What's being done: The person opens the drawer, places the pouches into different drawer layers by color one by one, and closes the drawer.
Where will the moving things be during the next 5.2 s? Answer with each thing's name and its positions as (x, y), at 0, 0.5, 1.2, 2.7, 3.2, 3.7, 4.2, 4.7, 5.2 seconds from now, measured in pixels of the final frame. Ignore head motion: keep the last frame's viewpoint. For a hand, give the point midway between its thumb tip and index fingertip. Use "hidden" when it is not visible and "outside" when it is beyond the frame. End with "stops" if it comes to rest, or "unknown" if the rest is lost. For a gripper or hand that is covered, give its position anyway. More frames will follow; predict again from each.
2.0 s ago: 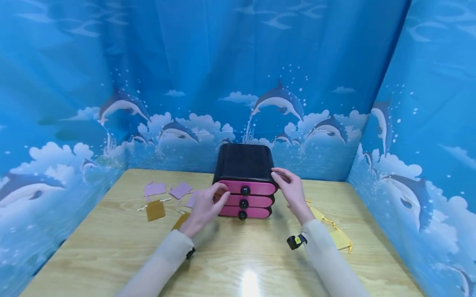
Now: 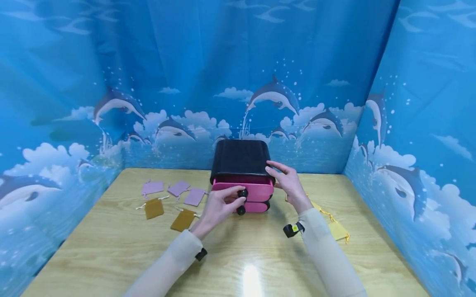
left hand: (245, 193) (245, 203) (245, 214) (194, 192) (188, 190) (186, 209) (185, 214) (184, 216) (185, 208)

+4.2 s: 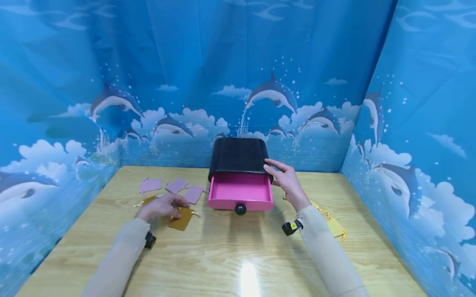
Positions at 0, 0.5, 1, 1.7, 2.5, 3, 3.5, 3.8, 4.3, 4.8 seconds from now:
mustard-brown drawstring pouch: (181, 219) (181, 220) (184, 216) (191, 199) (194, 180) (205, 175) (224, 180) (228, 182) (237, 185) (248, 189)
left hand: (183, 212) (182, 214) (183, 206) (188, 186) (186, 168) (197, 166) (214, 170) (220, 171) (231, 174) (243, 182)

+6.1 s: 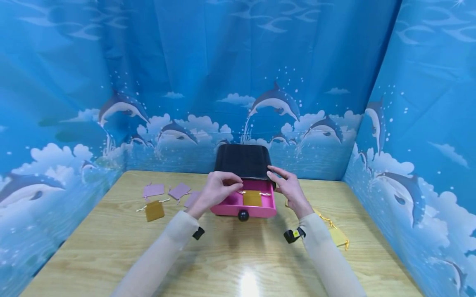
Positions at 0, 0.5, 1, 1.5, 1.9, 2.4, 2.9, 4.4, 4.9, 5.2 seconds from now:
mustard-brown drawstring pouch: (155, 211) (155, 211) (155, 211) (155, 211) (155, 211) (155, 211) (155, 211) (158, 214) (165, 211) (169, 203)
left hand: (242, 184) (223, 180) (204, 185) (191, 189) (181, 192) (169, 192) (156, 194) (151, 212) (159, 204) (163, 195)

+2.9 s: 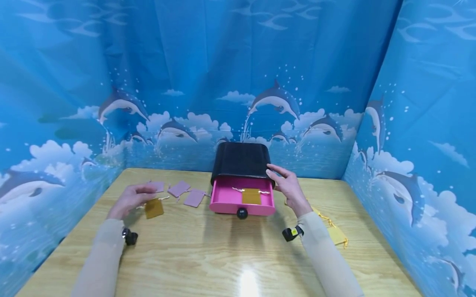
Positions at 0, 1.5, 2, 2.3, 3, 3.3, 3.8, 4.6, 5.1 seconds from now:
mustard-brown drawstring pouch: (154, 209) (156, 211) (163, 209) (168, 201) (183, 192) (186, 186) (194, 181) (210, 177) (221, 182)
left hand: (156, 192) (151, 210) (159, 202) (162, 193) (177, 184) (179, 178) (186, 173) (200, 168) (213, 173)

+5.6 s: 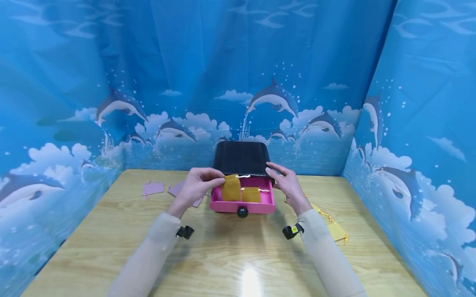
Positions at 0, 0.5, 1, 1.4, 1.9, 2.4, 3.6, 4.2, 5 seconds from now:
left hand: (224, 179) (228, 183) (228, 184) (229, 187) (231, 182) (229, 184) (236, 198) (243, 212) (247, 211)

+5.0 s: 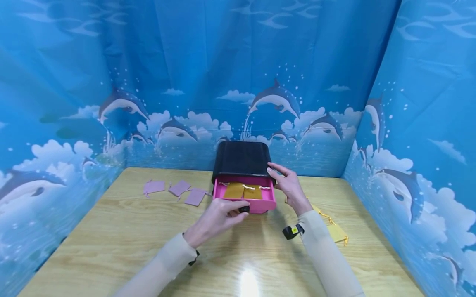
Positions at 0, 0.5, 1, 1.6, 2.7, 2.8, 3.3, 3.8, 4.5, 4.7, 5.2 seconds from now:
pink drawer with black knob: (244, 195) (244, 192) (245, 189) (244, 187) (244, 183) stops
left hand: (248, 211) (249, 206) (249, 200) (249, 192) (246, 187) (244, 188) (241, 197) (244, 200) (247, 203) (247, 206) (246, 212)

